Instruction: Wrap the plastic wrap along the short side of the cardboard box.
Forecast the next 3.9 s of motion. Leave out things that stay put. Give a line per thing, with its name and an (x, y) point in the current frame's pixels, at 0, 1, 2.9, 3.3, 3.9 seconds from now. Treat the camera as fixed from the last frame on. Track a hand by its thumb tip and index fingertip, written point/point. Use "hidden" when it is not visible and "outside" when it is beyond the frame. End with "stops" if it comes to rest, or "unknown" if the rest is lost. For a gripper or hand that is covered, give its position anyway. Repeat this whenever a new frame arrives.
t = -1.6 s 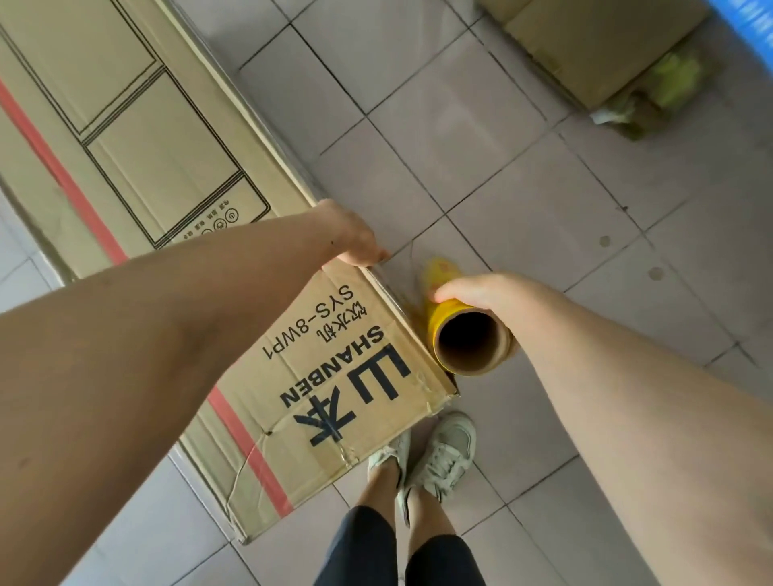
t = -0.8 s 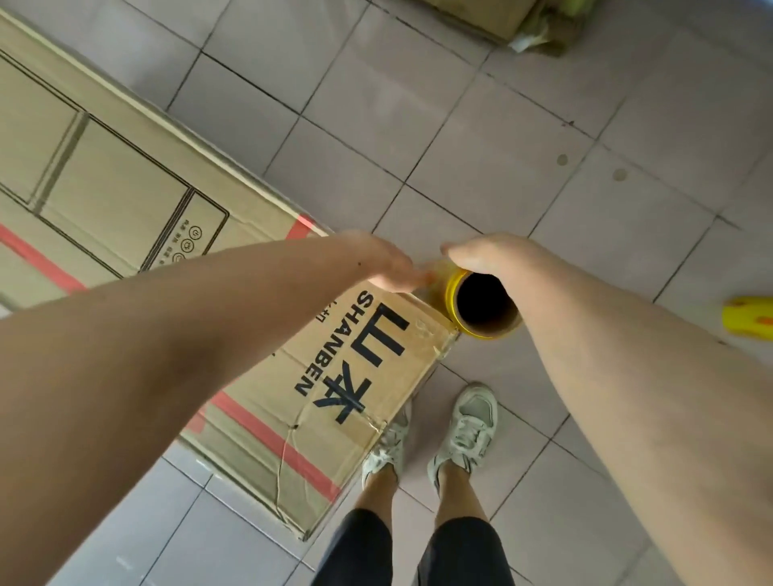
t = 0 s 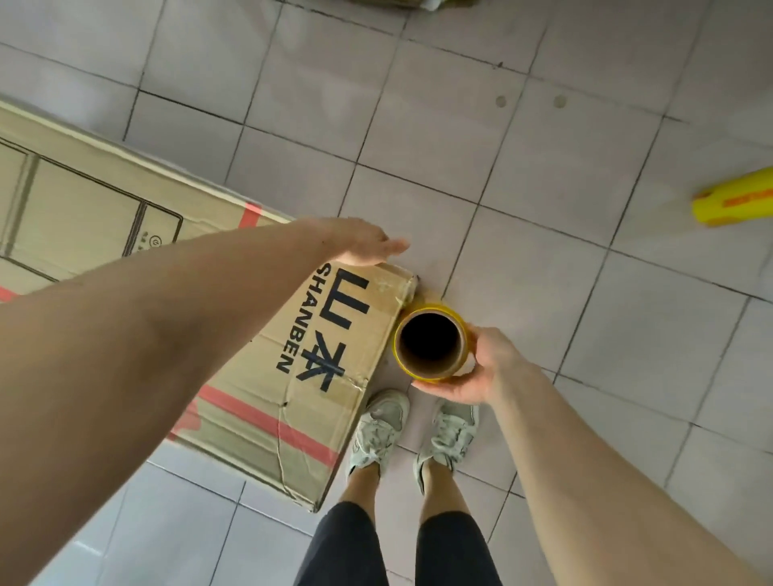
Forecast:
yellow plastic wrap roll: (431, 342) (400, 403) (331, 519) (302, 548) (245, 491)
left hand: (409, 242)/(384, 245) (440, 288)/(424, 270) unknown
right hand: (451, 329)/(440, 348) (439, 400)/(431, 396) (346, 539)/(323, 536) (341, 526)/(324, 523) (248, 516)/(224, 496)

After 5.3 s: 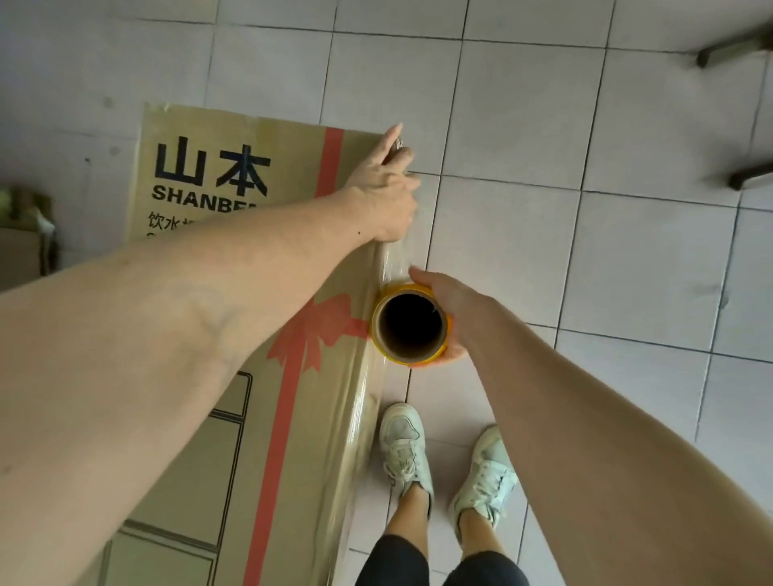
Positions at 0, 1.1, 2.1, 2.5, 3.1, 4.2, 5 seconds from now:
yellow plastic wrap roll: (411, 324) (399, 419) (381, 492) (375, 521) (368, 565) outside outside
left hand: (392, 223)/(379, 220) (393, 288)/(385, 258) (377, 354)/(375, 324) (368, 423)/(358, 386) (360, 431)/(356, 404) (355, 513)/(352, 472) (347, 573)/(340, 522)
right hand: (403, 270)/(410, 312) (411, 389)/(391, 417) (387, 461)/(375, 481) (399, 532)/(369, 540) (373, 536)/(365, 555) outside outside

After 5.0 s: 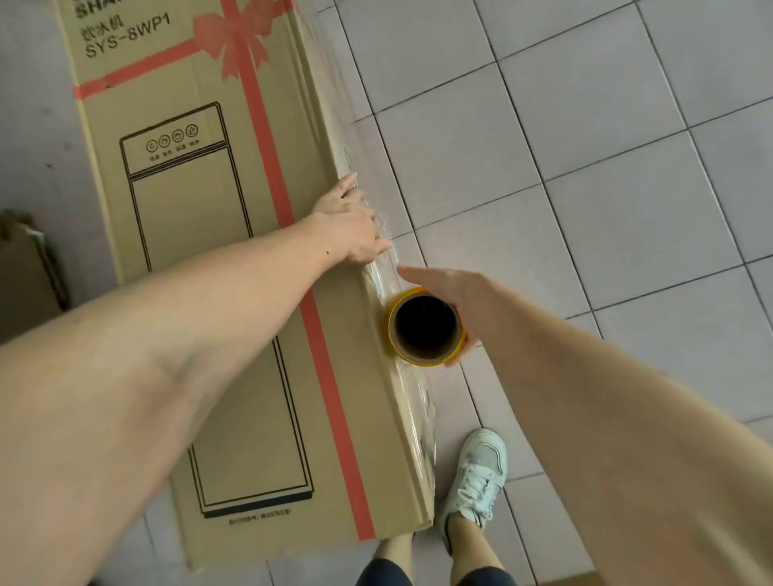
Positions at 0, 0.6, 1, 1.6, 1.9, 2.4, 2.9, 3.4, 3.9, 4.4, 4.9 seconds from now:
yellow plastic wrap roll: (425, 325) (442, 383) (438, 395) (461, 451) (455, 451) (465, 520) (452, 545) (379, 566) (364, 574) (310, 566) (306, 575)
left hand: (390, 240)/(372, 235) (406, 276)/(391, 253) (401, 295)/(385, 275) (411, 305)/(392, 279) (419, 370)/(397, 347) (419, 361)/(396, 336) (434, 437)/(411, 402) (442, 460)/(426, 415) (432, 522)/(417, 453) (427, 544)/(443, 497) (403, 529)/(412, 494)
right hand: (398, 271)/(427, 308) (465, 375)/(460, 389) (405, 344)/(435, 347) (487, 448)/(486, 469) (439, 399)/(465, 406) (486, 506)/(472, 525) (462, 498)/(477, 507) (398, 565)/(358, 554) (405, 558)/(376, 570) outside/(293, 562) (353, 574)/(348, 566)

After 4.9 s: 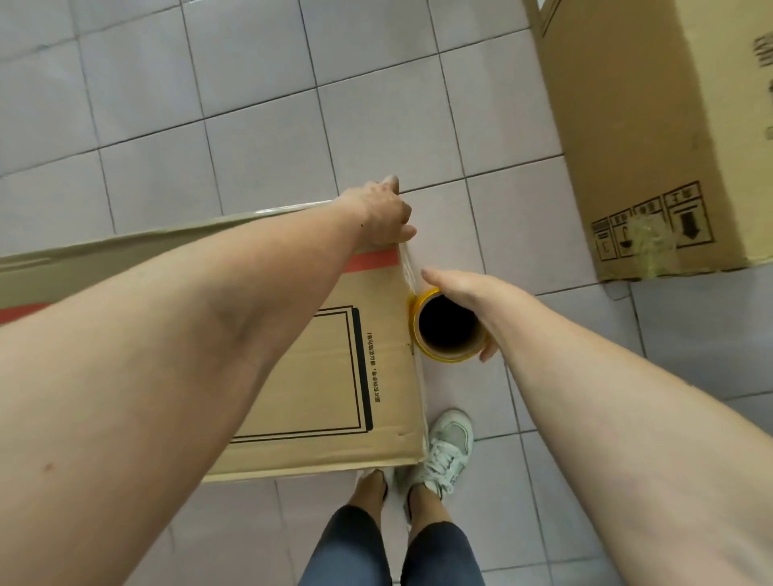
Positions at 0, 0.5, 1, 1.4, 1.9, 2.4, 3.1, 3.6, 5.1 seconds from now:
yellow plastic wrap roll: (447, 324) (456, 385) (454, 390) (462, 454) (459, 463) (394, 499) (348, 501) (318, 490) (210, 504)
left hand: (410, 225)/(395, 222) (424, 245)/(411, 240) (421, 278)/(391, 261) (420, 276)/(387, 258) (434, 358)/(410, 328) (435, 365)/(409, 330) (435, 459)/(427, 411) (381, 469)/(443, 455) (315, 470)/(347, 446)
right hand: (431, 266)/(454, 288) (473, 372)/(447, 397) (431, 339)/(461, 357) (484, 450)/(458, 460) (463, 410)/(480, 439) (423, 501)/(375, 490) (384, 506)/(357, 499) (331, 536)/(337, 511) (223, 529)/(207, 496)

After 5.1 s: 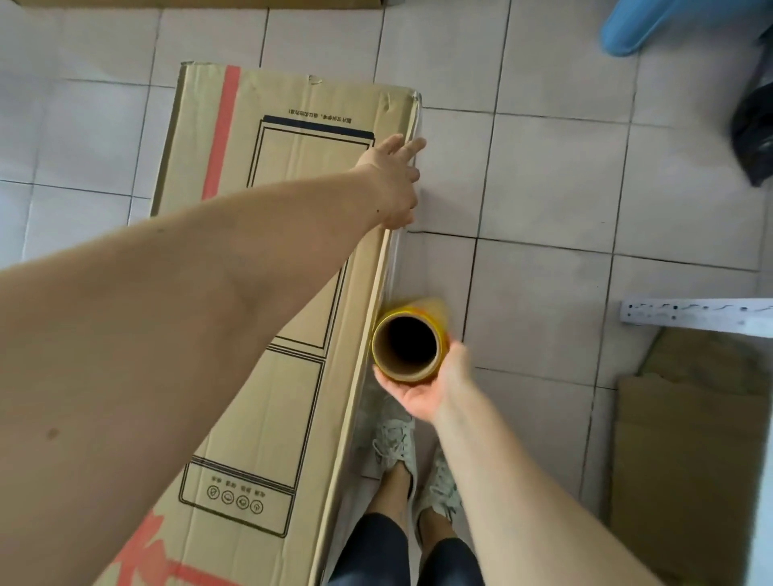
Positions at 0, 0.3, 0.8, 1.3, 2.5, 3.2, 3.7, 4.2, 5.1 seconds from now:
yellow plastic wrap roll: (409, 341) (404, 355) (403, 364) (393, 422) (379, 480) (374, 532) (363, 557) outside outside
left hand: (406, 217)/(404, 195) (402, 282)/(395, 257) (402, 279)/(399, 256) (398, 311)/(399, 282) (375, 407)/(374, 374) (370, 413)/(370, 377) (363, 472)/(368, 429) (358, 461)/(372, 428) (345, 521)/(345, 476)
right hand: (435, 331)/(404, 346) (426, 375)/(405, 385) (398, 319)/(409, 354) (416, 430)/(379, 440) (413, 488)/(406, 487) (393, 530)/(366, 534) (400, 537)/(388, 561) outside outside

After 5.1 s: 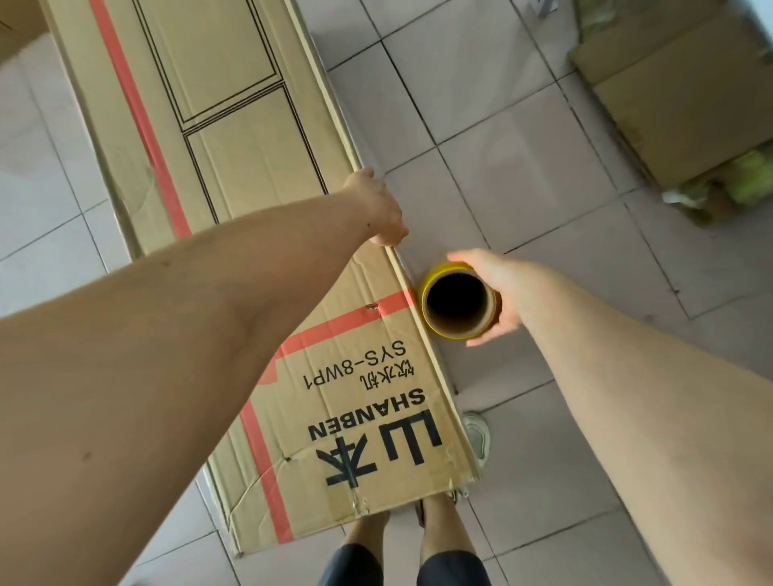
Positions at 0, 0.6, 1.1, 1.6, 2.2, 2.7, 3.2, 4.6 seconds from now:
yellow plastic wrap roll: (458, 301) (470, 331) (485, 367) (490, 386) (514, 452) (509, 451) (465, 513) (376, 537)
left hand: (400, 225)/(381, 214) (420, 254)/(396, 236) (413, 250)/(394, 231) (443, 311)/(410, 288) (434, 309)/(410, 282) (468, 391)/(424, 370) (468, 384)/(434, 358) (486, 479)/(477, 442)
right hand: (442, 259)/(466, 287) (511, 301)/(502, 307) (489, 349)/(512, 378) (506, 332)/(504, 347) (529, 438)/(524, 473) (493, 409)/(520, 423) (497, 507)/(463, 514) (422, 562)/(405, 550)

